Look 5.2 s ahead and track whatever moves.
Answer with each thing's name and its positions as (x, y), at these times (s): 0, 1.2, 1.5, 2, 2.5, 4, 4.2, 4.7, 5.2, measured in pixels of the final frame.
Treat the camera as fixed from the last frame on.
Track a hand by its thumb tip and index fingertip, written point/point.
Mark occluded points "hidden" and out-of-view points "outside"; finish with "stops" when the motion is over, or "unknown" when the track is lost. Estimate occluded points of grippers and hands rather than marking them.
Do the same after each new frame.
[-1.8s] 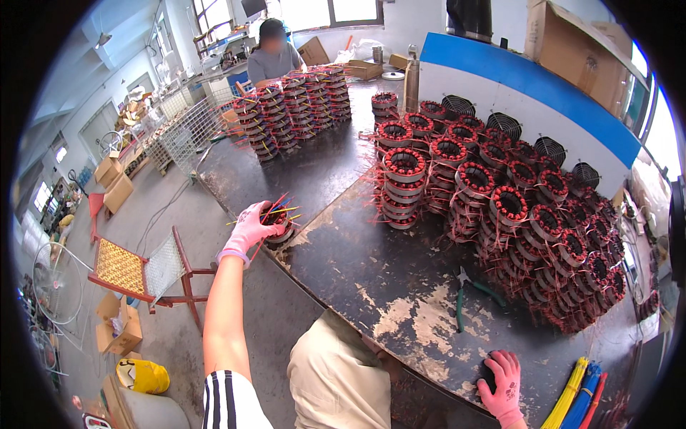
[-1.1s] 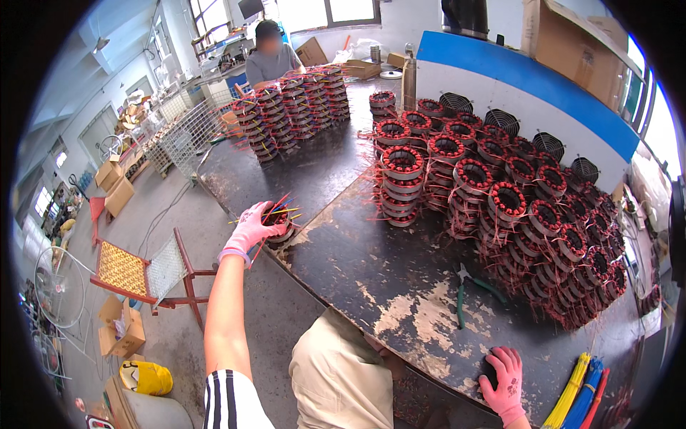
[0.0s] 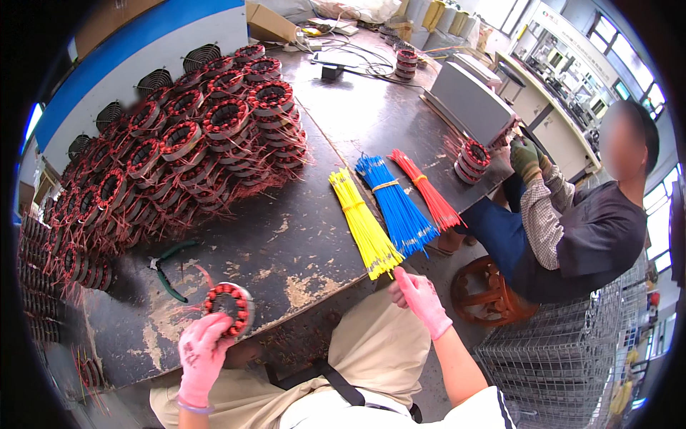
red-wound stator ring: (227, 309) (249, 320) (248, 327) (246, 326) (247, 328) (252, 324) hidden hidden hidden
yellow lead wire: hidden (212, 329) (211, 332) (214, 329) (223, 328) stops
left hand: (226, 339)/(226, 325) (239, 310)/(237, 298) (234, 315)/(235, 302) (235, 302)/(230, 288) (246, 307)/(240, 295) (262, 314)/(258, 305) stops
right hand: (395, 269)/(393, 293) (277, 310)/(278, 304) (279, 326)/(280, 318) (248, 301)/(249, 302) (259, 301)/(254, 299) (273, 304)/(264, 284) (273, 305)/(266, 292) (272, 307)/(272, 299) (273, 310)/(273, 306)

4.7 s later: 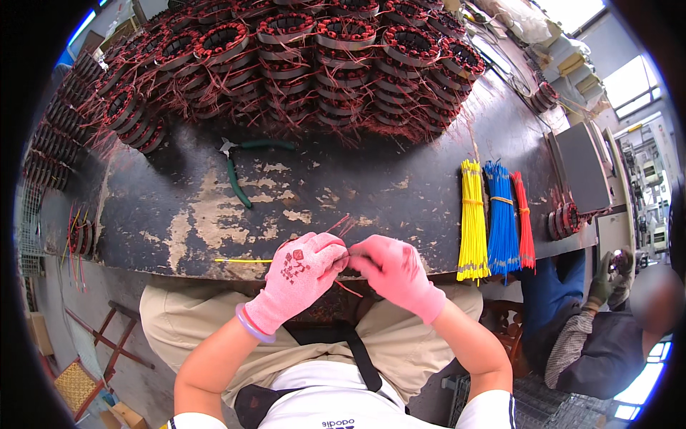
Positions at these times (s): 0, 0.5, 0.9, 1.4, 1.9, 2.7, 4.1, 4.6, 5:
left hand: (339, 265)/(341, 257) (337, 265)/(341, 257) (335, 266)/(341, 258) (326, 263)/(332, 255) (327, 265)/(333, 256) (332, 267)/(335, 258) (335, 268)/(335, 259) (310, 253)/(316, 236) (301, 243)/(307, 226)
right hand: (353, 260)/(354, 252) (351, 264)/(351, 259) (354, 267)/(356, 257) (362, 279)/(372, 266) (352, 266)/(353, 257) (349, 265)/(349, 244) (355, 274)/(345, 255) (349, 274)/(333, 259) (500, 270)/(495, 289)

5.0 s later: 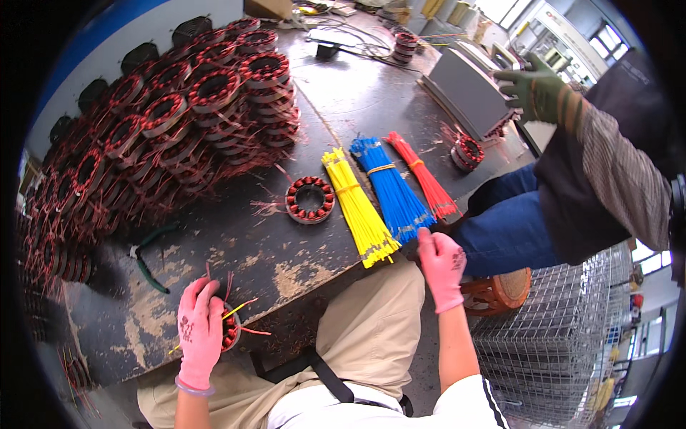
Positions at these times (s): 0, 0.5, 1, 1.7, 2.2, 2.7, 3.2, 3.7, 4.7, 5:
red-wound stator ring: (220, 327) (216, 327) (216, 325) (222, 321) (216, 317) stops
blue lead wire: hidden (366, 287) (197, 334) (195, 324) (198, 329) (205, 322) stops
left hand: (214, 302)/(213, 286) (250, 328)/(229, 311) (211, 314)/(207, 292) (235, 304)/(231, 294) (244, 303)/(237, 293) (252, 303)/(244, 295) (253, 303)/(247, 294) (254, 304)/(247, 295) (254, 306)/(248, 298) (256, 308)/(251, 300)
right hand: (414, 235)/(422, 253) (368, 332)/(375, 331) (236, 298)/(237, 287) (257, 296)/(250, 289) (254, 291)/(247, 285) (262, 297)/(254, 276) (266, 297)/(261, 293) (260, 291)/(260, 281) (263, 296)/(260, 283) (272, 293)/(279, 295)

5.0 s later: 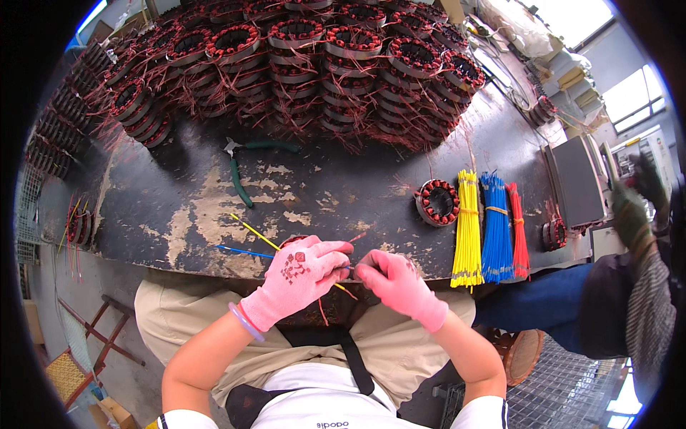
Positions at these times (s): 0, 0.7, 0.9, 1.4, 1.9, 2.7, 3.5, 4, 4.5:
red-wound stator ring: (300, 257) (293, 256) (294, 257) (297, 257) (294, 258) (300, 267) (289, 263) (326, 276) (303, 265)
red lead wire: hidden hidden hidden hidden hidden hidden hidden (520, 280) (272, 251)
left hand: (341, 271)/(341, 261) (334, 271)/(336, 262) (337, 271)/(336, 262) (339, 271)/(336, 263) (338, 274)/(336, 265) (319, 246)/(327, 225) (304, 238)/(309, 220) (352, 279)/(353, 246) (308, 250)/(327, 224)
right hand: (364, 266)/(366, 270) (349, 263)/(348, 272) (353, 274)/(359, 256) (355, 275)/(358, 269) (379, 260)/(381, 259) (344, 272)/(345, 267) (521, 271)/(521, 274) (514, 314)/(529, 308) (336, 249)/(335, 245)

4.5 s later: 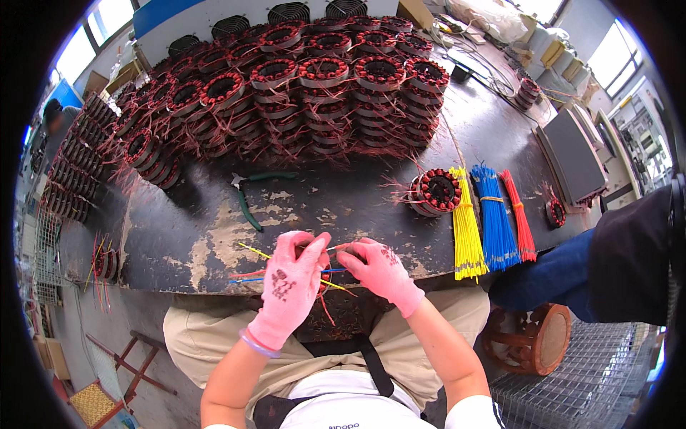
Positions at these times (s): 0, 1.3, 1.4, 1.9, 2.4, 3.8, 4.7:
red lead wire: (283, 266) (297, 270) (298, 269) (295, 271) (297, 270) (297, 272) (286, 275)
left hand: (314, 262)/(326, 236) (341, 271)/(340, 261) (344, 272)/(342, 262) (342, 271)/(341, 263) (345, 271)/(343, 264) (340, 275)/(344, 268) (327, 281)/(330, 273)
right hand: (341, 259)/(341, 256) (353, 258)/(351, 255) (352, 259)/(351, 256) (355, 269)/(351, 260) (356, 271)/(354, 258) (358, 274)/(360, 259) (381, 288)/(391, 285)

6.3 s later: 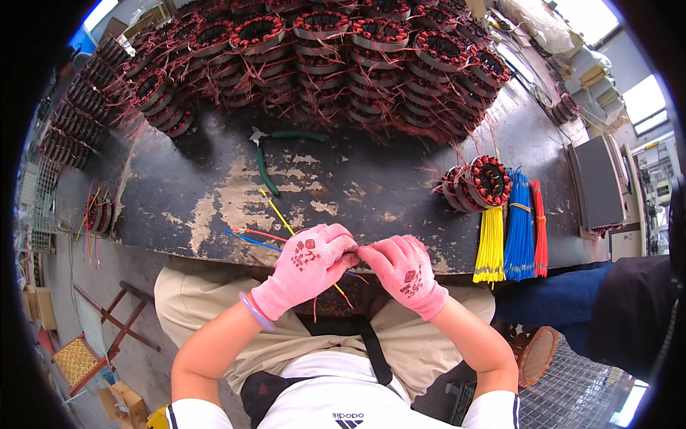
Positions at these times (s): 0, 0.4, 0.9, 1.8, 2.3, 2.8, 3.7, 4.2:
red-wound stator ring: hidden (315, 256) (272, 247) (264, 232) (285, 214) (288, 215) (293, 218) (294, 224)
red lead wire: (300, 245) (269, 214) stops
green-handled cutting pliers: (267, 145) (267, 145) (265, 144) (360, 187) (364, 251) (362, 244) (368, 245) (366, 238)
left hand: (352, 260)/(351, 250) (311, 289)/(329, 235) (285, 280)/(272, 221) (271, 267)/(270, 210) (279, 249)/(294, 191) (282, 251)/(292, 191) (301, 253)/(290, 193) (305, 257)/(285, 198)
right hand: (371, 265)/(358, 248) (372, 256)/(351, 244) (269, 180)/(307, 133) (382, 195)/(354, 202) (369, 261)/(352, 270) (364, 252)/(352, 261) (370, 251)/(356, 259) (371, 242)/(356, 249)

